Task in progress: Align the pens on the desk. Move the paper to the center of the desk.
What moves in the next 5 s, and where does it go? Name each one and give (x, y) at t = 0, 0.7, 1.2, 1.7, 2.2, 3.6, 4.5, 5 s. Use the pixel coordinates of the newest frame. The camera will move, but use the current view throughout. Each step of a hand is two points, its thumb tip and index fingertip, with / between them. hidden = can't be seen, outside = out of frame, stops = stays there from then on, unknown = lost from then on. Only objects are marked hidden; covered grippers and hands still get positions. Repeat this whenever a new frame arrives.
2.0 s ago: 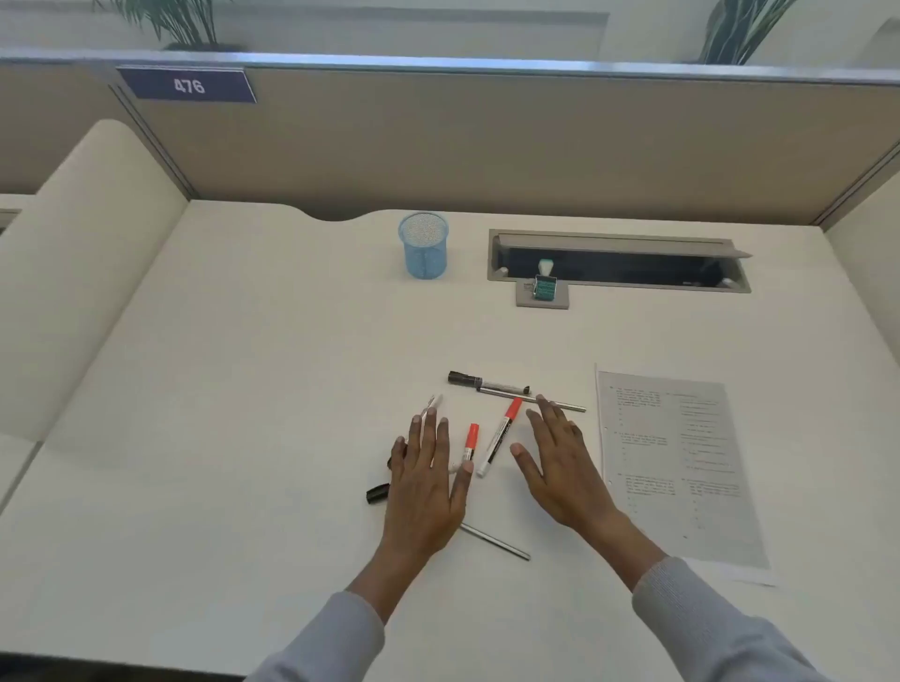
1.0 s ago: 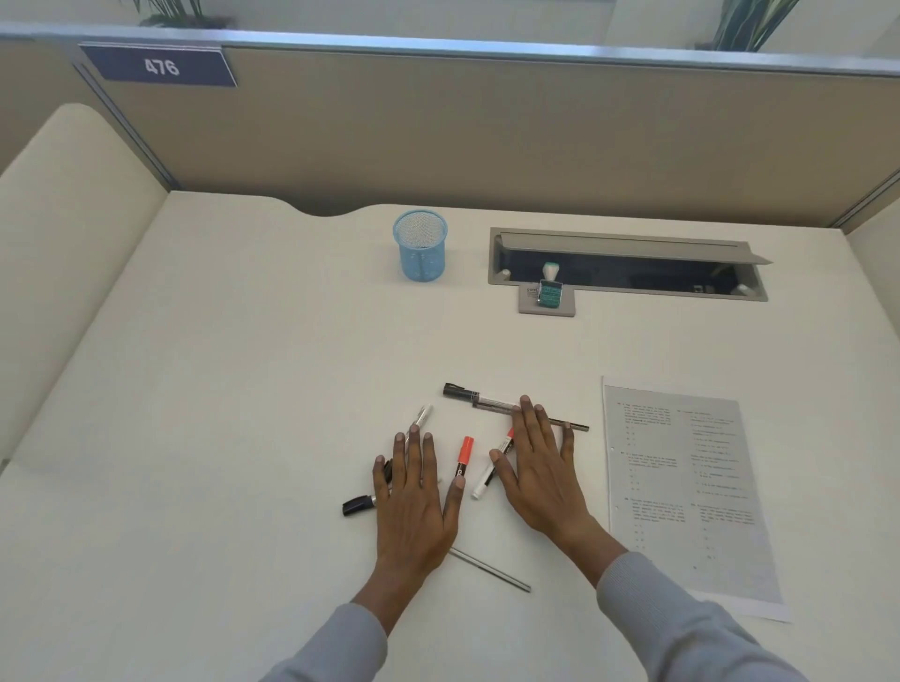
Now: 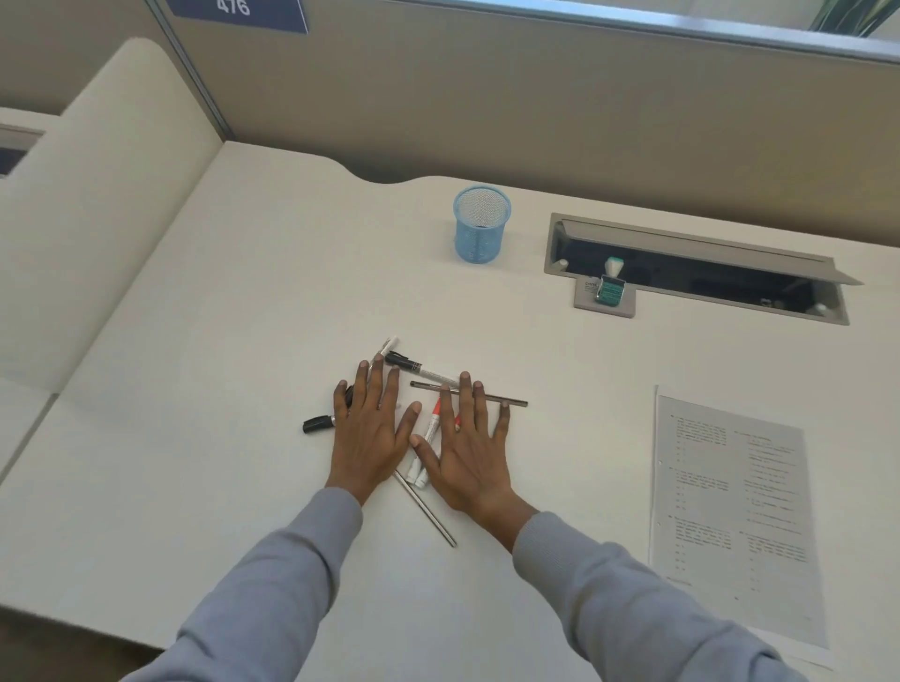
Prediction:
printed paper sheet: (737, 516) (737, 516) (737, 516) (737, 516) (736, 516) (566, 455) stops
pair of red-capped markers: (429, 440) (430, 423) (418, 406) (408, 395) (392, 401) stops
black-capped marker with red lettering: (323, 422) (309, 389) (337, 384) (330, 385) (339, 384) stops
black-capped white marker: (425, 373) (408, 345) stops
slim white pen with black cap: (382, 353) (369, 324) (356, 344) stops
thin silver pencil: (419, 501) (397, 455) (404, 494) (394, 471) (384, 450) stops
thin grey pencil: (470, 394) (447, 378) (423, 367) stops
left hand: (411, 406)/(390, 369) (384, 356)/(366, 334) (415, 418)/(376, 384) (431, 414)/(395, 374) (580, 490)/(558, 432) (509, 471)/(509, 425) (502, 462)/(503, 415) (505, 457)/(501, 414)
right hand: (420, 433)/(448, 388) (438, 413)/(466, 368) (434, 425)/(456, 383) (511, 432)/(535, 388) (634, 482)/(661, 453) (613, 472)/(629, 447) (645, 469)/(649, 450) (644, 471)/(650, 451)

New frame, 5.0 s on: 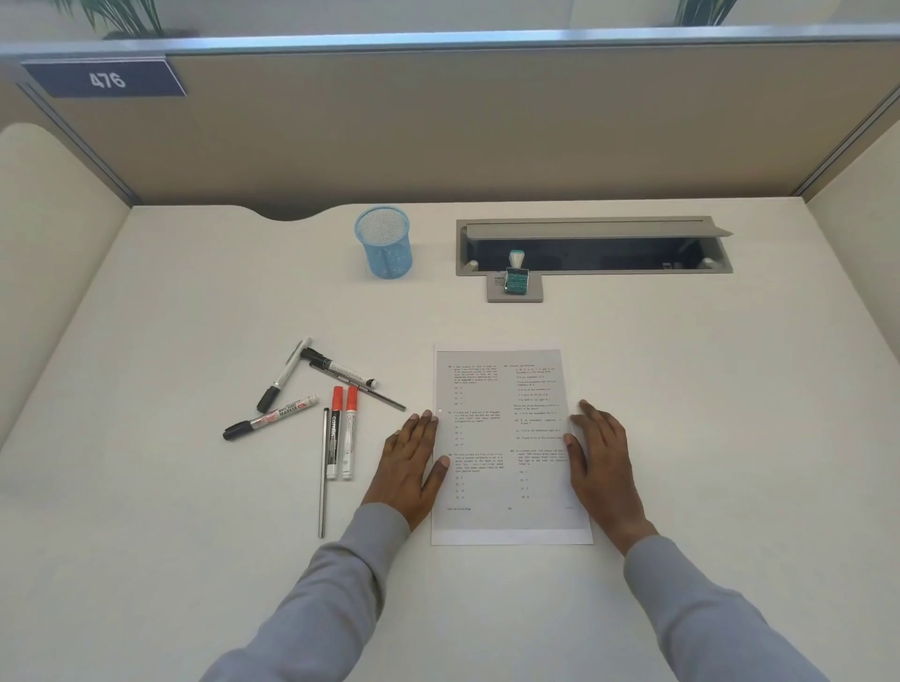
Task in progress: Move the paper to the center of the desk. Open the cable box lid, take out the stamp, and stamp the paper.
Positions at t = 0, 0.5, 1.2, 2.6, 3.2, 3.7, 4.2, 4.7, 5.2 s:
teal and white stamp: (516, 276) (516, 276) (516, 276) (511, 270) (527, 282) (534, 287) (540, 285) (529, 264) (528, 284)
grey lidded ink pad: (515, 291) (515, 291) (515, 291) (499, 286) (506, 283) (519, 271) (517, 273) (508, 272) (508, 272)
left hand: (441, 454)/(432, 414) (444, 451)/(428, 408) (469, 299)/(462, 283) (499, 305)/(490, 270) (501, 295)/(494, 271) (505, 255)/(495, 252) (492, 267)/(488, 258) (493, 275)/(485, 259) (492, 280)/(488, 262)
right hand: (573, 440)/(576, 421) (572, 433)/(575, 416) (531, 292)/(539, 281) (502, 258)/(511, 268) (520, 281)/(529, 274) (524, 292)/(539, 276) (531, 290)/(545, 276) (520, 270)/(531, 257) (513, 275)/(523, 274)

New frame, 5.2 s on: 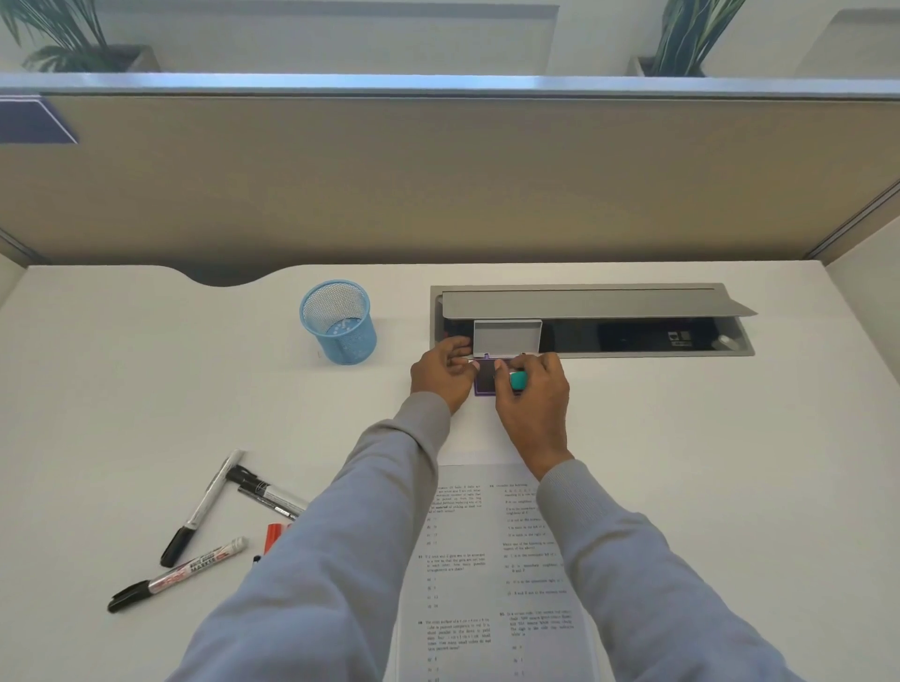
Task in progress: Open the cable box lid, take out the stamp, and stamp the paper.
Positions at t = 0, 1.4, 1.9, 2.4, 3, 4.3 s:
teal and white stamp: (517, 380) (511, 362) (515, 358) (516, 361) (541, 376) outside
grey lidded ink pad: (494, 363) (494, 363) (494, 361) (495, 359) (501, 365) (506, 391)
left hand: (473, 366)/(468, 343) (478, 349)/(471, 335) (475, 348)/(470, 335) (478, 327)/(474, 327) (481, 328)/(474, 334) (416, 642)/(409, 586)
right hand: (499, 368)/(512, 363) (497, 354)/(511, 360) (501, 349)/(518, 352) (499, 352)/(514, 356) (517, 365)/(525, 370) (542, 661)/(567, 662)

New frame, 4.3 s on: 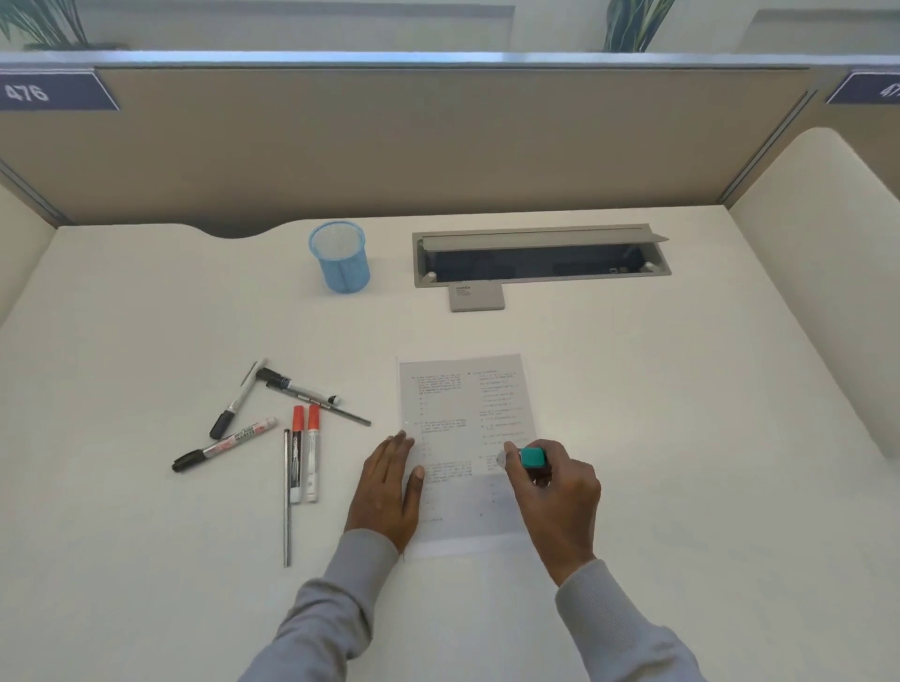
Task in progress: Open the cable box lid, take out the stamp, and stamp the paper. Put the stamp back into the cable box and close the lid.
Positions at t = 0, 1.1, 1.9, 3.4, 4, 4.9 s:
teal and white stamp: (533, 463) (540, 529) (533, 525) (517, 394) (485, 316) (475, 289)
left hand: (417, 469)/(408, 442) (420, 471)/(410, 443) (421, 471)/(409, 442) (493, 413)/(491, 380) (472, 326)/(470, 313) (464, 284)/(461, 284)
right hand: (507, 453)/(524, 456) (521, 519)/(535, 523) (516, 519)/(532, 529) (495, 385)/(506, 386) (488, 331)/(490, 306) (488, 287)/(490, 284)

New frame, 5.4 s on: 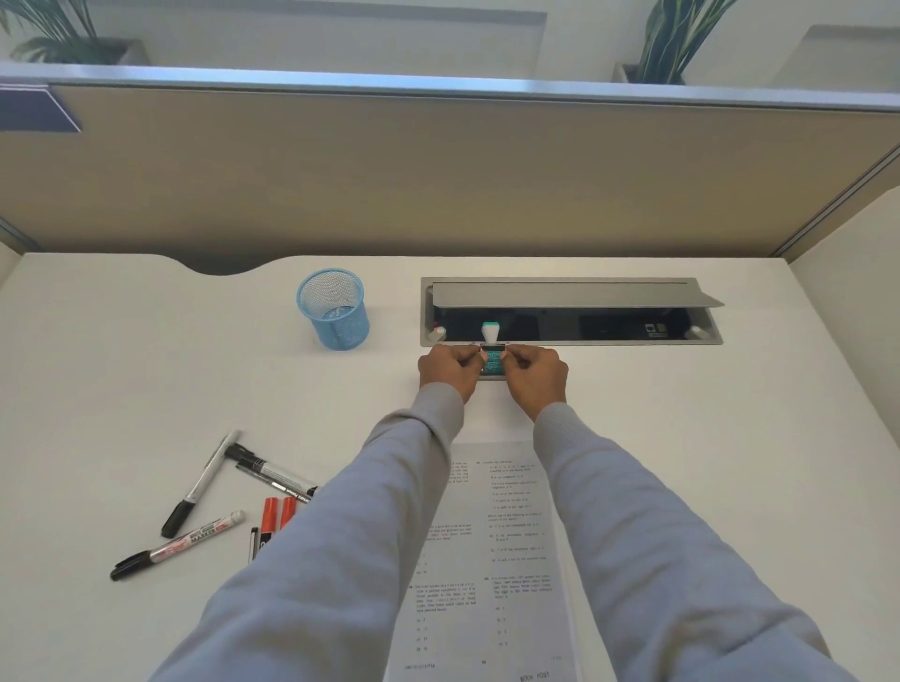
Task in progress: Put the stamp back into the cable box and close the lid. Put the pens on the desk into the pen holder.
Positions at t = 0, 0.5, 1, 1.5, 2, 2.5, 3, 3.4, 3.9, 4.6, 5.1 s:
pair of red-capped markers: (277, 518) (277, 518) (277, 518) (277, 518) (277, 518) (277, 518) (277, 518) (304, 526) (315, 528) (364, 454) (374, 326)
thin silver pencil: (253, 546) (253, 546) (253, 546) (253, 546) (253, 546) (253, 546) (287, 542) (295, 524) (303, 562) (312, 473) (303, 307)
left hand: (481, 354)/(475, 351) (474, 357)/(465, 352) (450, 468)/(447, 452) (426, 570)/(424, 543) (423, 583)/(423, 558) (354, 566)/(355, 555) (263, 572)/(251, 561) (279, 567)/(264, 559) (273, 571)/(260, 556) (260, 486)/(255, 480) (246, 308)/(236, 297)
right hand: (506, 356)/(508, 348) (514, 354)/(514, 351) (509, 444)/(511, 436) (505, 552)/(508, 534) (497, 562)/(504, 542) (410, 572)/(426, 547) (285, 558)/(318, 529) (267, 544)/(310, 525) (295, 544)/(313, 514) (342, 459)/(351, 457) (355, 328)/(357, 322)

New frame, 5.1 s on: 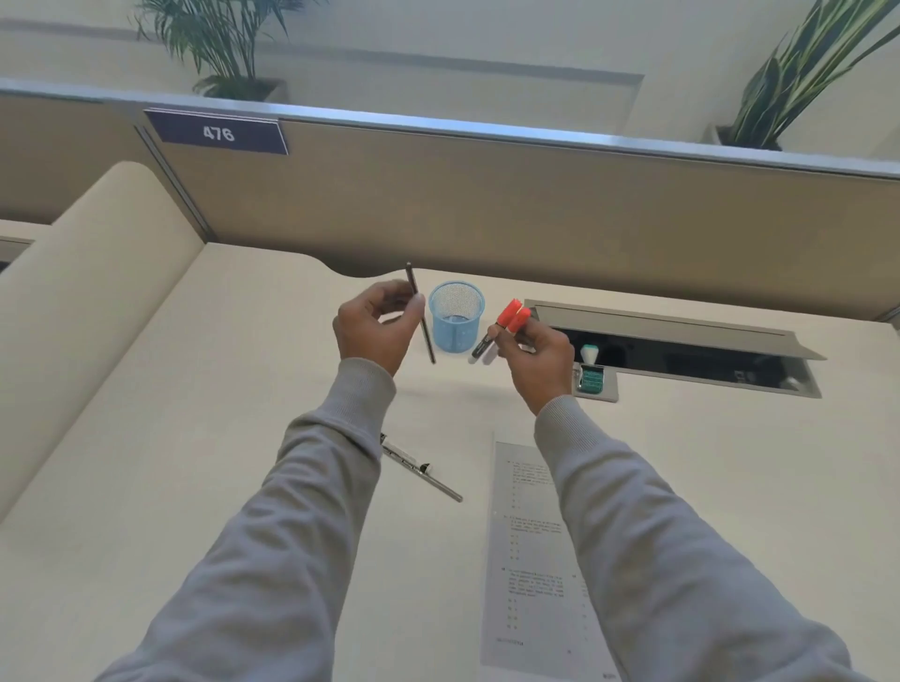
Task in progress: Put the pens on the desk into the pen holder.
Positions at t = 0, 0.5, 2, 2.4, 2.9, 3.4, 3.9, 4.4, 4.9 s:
pair of red-capped markers: (499, 332) (472, 295) (458, 303) stops
black-capped marker with red lettering: (316, 498) (316, 498) (316, 498) (323, 490) (331, 497) (395, 390) (424, 261) (439, 299) hidden
black-capped white marker: (401, 454) (401, 454) (401, 454) (386, 447) (402, 445) (443, 429) (542, 289) (512, 243) (476, 273)
thin silver pencil: (420, 312) (432, 267) hidden hidden hidden hidden hidden hidden hidden
thin grey pencil: (422, 475) (422, 475) (422, 475) (391, 458) (404, 453) (441, 474) (513, 320) (488, 265) (448, 295)
left hand: (419, 300)/(414, 291) (427, 269)/(422, 261) (376, 407)/(369, 410) (355, 488)/(349, 469) (365, 474)/(367, 469) (398, 370)/(394, 347) (416, 248)/(409, 225) (432, 298)/(427, 283) (441, 313)/(437, 300)
right hand: (492, 329)/(496, 324) (465, 301)/(469, 294) (417, 461)/(430, 440) (394, 464)/(409, 444) (427, 461)/(428, 458) (436, 451)/(451, 459) (517, 318)/(518, 330) (492, 266)/(491, 271) (466, 289)/(468, 288)

